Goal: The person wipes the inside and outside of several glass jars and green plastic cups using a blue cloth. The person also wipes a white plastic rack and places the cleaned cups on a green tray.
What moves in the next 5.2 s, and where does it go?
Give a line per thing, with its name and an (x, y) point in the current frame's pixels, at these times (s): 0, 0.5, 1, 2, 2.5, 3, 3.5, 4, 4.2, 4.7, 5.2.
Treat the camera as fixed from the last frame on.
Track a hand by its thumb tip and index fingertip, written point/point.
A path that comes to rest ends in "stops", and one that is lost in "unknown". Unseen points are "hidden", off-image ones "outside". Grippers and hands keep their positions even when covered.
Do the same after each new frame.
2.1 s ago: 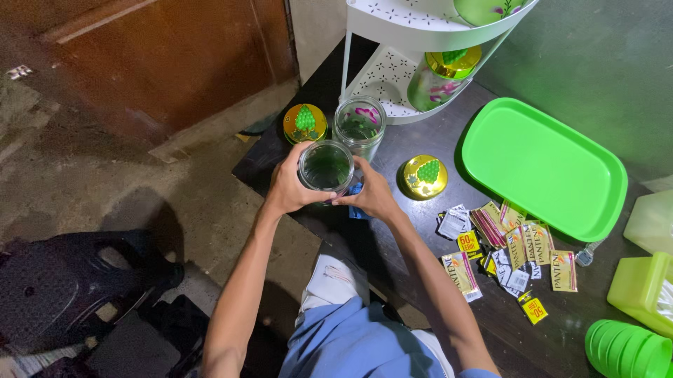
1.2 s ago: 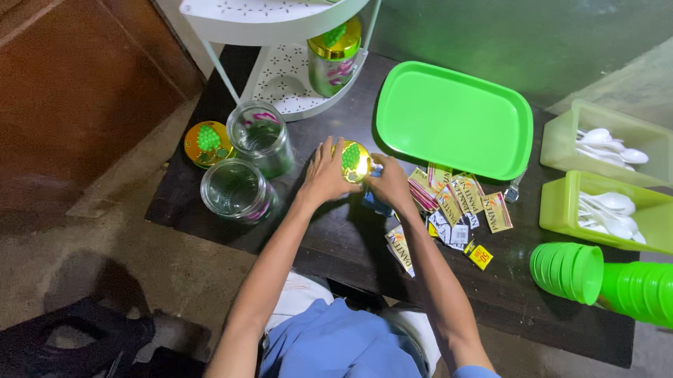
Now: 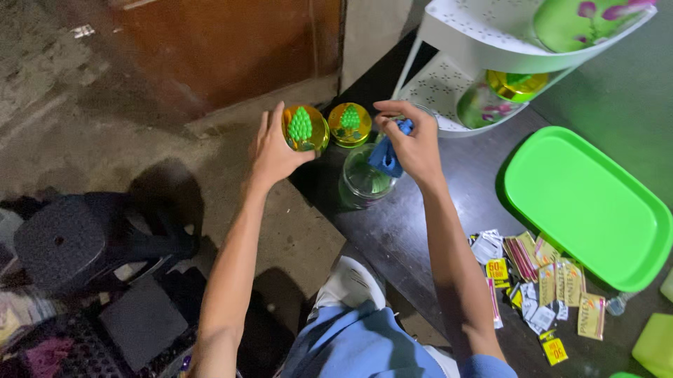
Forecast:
gold lid with green grapes: (304, 130) (310, 157) (317, 151) stops
glass jar with pink flowers: (487, 104) (487, 104) (487, 104) (472, 112) (482, 119) (540, 165) (592, 266) (572, 303) (572, 308) (587, 308) (585, 273)
gold lid with green grapes: (517, 83) (517, 83) (517, 83) (505, 82) (521, 90) (592, 142) (662, 254) (634, 305) (640, 306) (659, 314) (537, 198)
blue cloth: (388, 151) (381, 157) (449, 160) (494, 134) (486, 149) hidden hidden hidden hidden hidden hidden
left hand: (316, 157)/(278, 100) (321, 181)/(288, 133) (360, 105)/(355, 88) (499, 87)/(480, 73) (523, 111)/(499, 69) (596, 174)/(572, 113) (654, 290)/(626, 214) (637, 339)/(666, 281) outside/(607, 267) (650, 350)/outside (530, 170)/(546, 190)
right hand: (384, 122)/(377, 107) (376, 125)/(374, 114) (447, 126)/(445, 116) (483, 104)/(524, 74) (491, 114)/(528, 96) (547, 160)/(588, 156) (604, 265)/outside (575, 304)/(665, 310) (583, 309)/outside (580, 305)/outside (569, 285)/(670, 290)

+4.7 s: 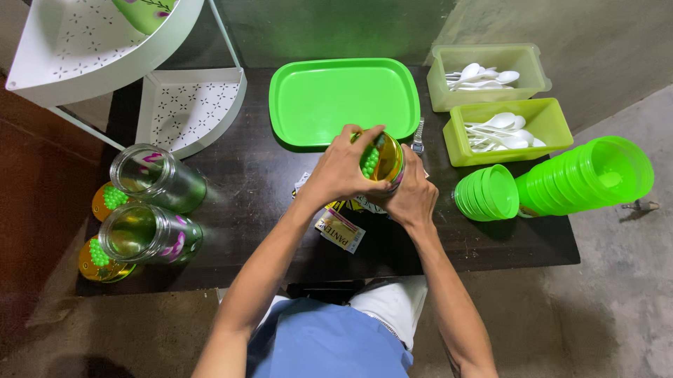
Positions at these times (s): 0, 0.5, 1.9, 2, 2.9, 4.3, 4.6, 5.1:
glass jar with pink flowers: (387, 178) (364, 155) (358, 149) (367, 150) (383, 164) (402, 150) (408, 153) (380, 152)
gold lid with green grapes: (381, 160) (275, 145) (264, 155) stops
blue cloth: hidden hidden hidden hidden (410, 211) (436, 198) (440, 201) (411, 205)
bunch of pink and white sachets: hidden (364, 157) (354, 149) (363, 151) (363, 165) (340, 163) (309, 167) (309, 167)
left hand: (392, 188)/(382, 123) (245, 134)/(279, 132) (382, 168)/(352, 113) (388, 165)/(359, 115) (345, 148)/(348, 143) (330, 160)/(326, 148) (358, 170)/(351, 138) (345, 165)/(333, 137)
right hand: (363, 189)/(405, 143) (348, 181)/(390, 132) (348, 179)/(382, 127) (358, 181)/(388, 130) (402, 175)/(424, 140) (405, 173)/(443, 112) (415, 172)/(452, 118) (413, 160)/(395, 150)

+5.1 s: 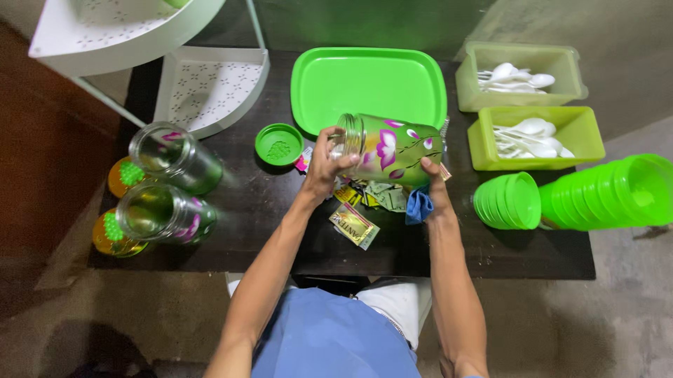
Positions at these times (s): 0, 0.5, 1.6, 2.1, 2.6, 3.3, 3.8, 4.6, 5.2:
glass jar with pink flowers: (391, 150) (255, 141) (218, 165) (219, 166) (216, 178) stops
gold lid with green grapes: (279, 145) (279, 145) (279, 145) (279, 145) (279, 145) (271, 146) (277, 112) (27, 192) (33, 219)
blue cloth: (419, 206) (296, 170) (241, 204) (241, 204) (288, 171) (305, 161) (312, 146) (73, 201) (73, 201)
left hand: (355, 161)/(343, 132) (264, 159)/(218, 101) (212, 195)/(179, 144) (214, 195)/(181, 144) (246, 151)/(235, 131) (284, 168)/(285, 166) (269, 140)/(267, 128) (73, 210)/outside (58, 215)/(10, 205)
right hand: (424, 160)/(406, 148) (269, 188)/(276, 110) (214, 202)/(223, 139) (215, 202)/(223, 139) (268, 153)/(273, 133) (292, 146)/(297, 139) (298, 122)/(286, 81) (83, 219)/(1, 150) (36, 218)/outside

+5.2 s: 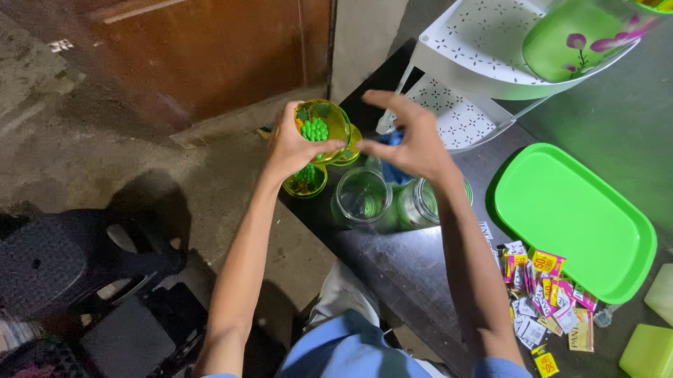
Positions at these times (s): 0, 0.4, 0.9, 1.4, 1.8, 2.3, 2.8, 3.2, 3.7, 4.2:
gold lid with green grapes: (321, 130) (337, 130) (341, 134) (346, 138) (349, 133) stops
glass jar with pink flowers: (584, 40) (584, 40) (584, 40) (584, 40) (584, 40) (584, 40) (594, 15) (612, 13) outside (590, 271)
blue cloth: (393, 158) (418, 150) (413, 148) (418, 150) (429, 157) (545, 128) (619, 76) (612, 71) outside hidden
left hand: (343, 144)/(310, 106) (352, 134)/(318, 107) (357, 141)/(322, 117) (361, 151)/(332, 116) (354, 129)/(330, 106) (484, 60)/(478, 44) outside outside outside (615, 282)/outside
right hand: (362, 149)/(367, 97) (396, 127)/(403, 97) (394, 126)/(400, 99) (399, 126)/(404, 101) (411, 130)/(416, 104) (544, 93)/(556, 74) (595, 33)/outside (601, 19)/outside outside (568, 259)/outside

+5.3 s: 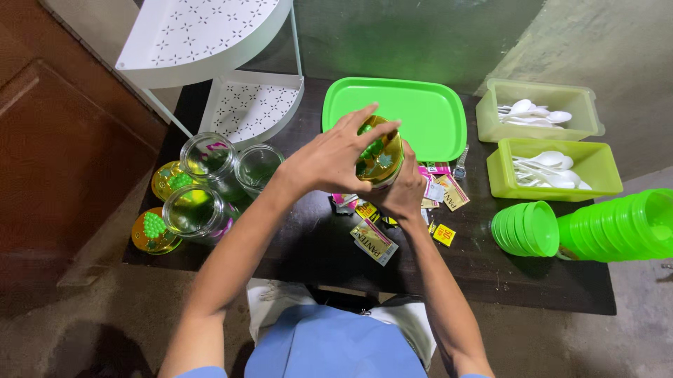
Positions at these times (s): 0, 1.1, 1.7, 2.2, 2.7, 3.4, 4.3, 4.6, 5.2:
glass jar with pink flowers: (381, 176) (281, 209) (254, 222) (248, 223) (248, 224) (238, 232) stops
gold lid with green grapes: (377, 150) (176, 160) (172, 189) (187, 200) (191, 199) (179, 198) (55, 233) (80, 231) (133, 240)
blue cloth: hidden hidden hidden hidden hidden (277, 238) (246, 199) stops
left hand: (375, 189)/(399, 113) (150, 149)/(189, 154) (152, 184)/(185, 179) (173, 197)/(188, 171) (175, 200)/(185, 172) (157, 193)/(193, 186) (11, 243)/(56, 215) (58, 235)/(82, 214) (175, 251)/(120, 217)
right hand: (354, 184)/(402, 138) (288, 242)/(288, 182) (261, 253)/(261, 196) (252, 254)/(262, 194) (252, 255)/(262, 197) (262, 257)/(263, 197) (228, 200)/(239, 155) (234, 196)/(244, 156) (236, 193)/(244, 158)

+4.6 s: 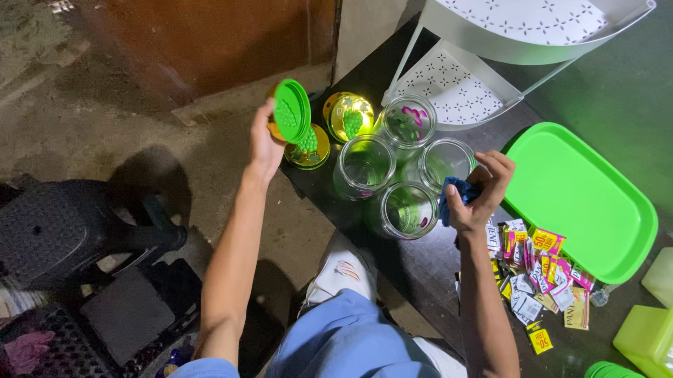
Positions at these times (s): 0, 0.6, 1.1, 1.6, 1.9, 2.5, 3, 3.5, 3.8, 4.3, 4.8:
gold lid with green grapes: (290, 112) (313, 147) (321, 152) stops
blue cloth: (455, 198) (457, 200) (459, 200) (458, 200) (478, 204) (555, 224) (577, 259) (593, 230) (634, 160) (658, 0) outside
left hand: (271, 102)/(288, 95) (321, 175)/(315, 120) (326, 182)/(324, 123) (328, 184)/(328, 120) (328, 133)/(340, 64) (574, 231)/(568, 209) (592, 247)/(596, 225) (586, 204)/(593, 188) (611, 133)/(620, 119) outside outside
right hand: (447, 185)/(482, 156) (454, 185)/(484, 159) (458, 184)/(486, 159) (458, 181)/(483, 159) (482, 183)/(500, 168) (614, 235)/(576, 208) (594, 264)/(570, 249) (601, 238)/(593, 225) (643, 171)/(636, 148) (662, 26)/outside (482, 21)/(479, 4)

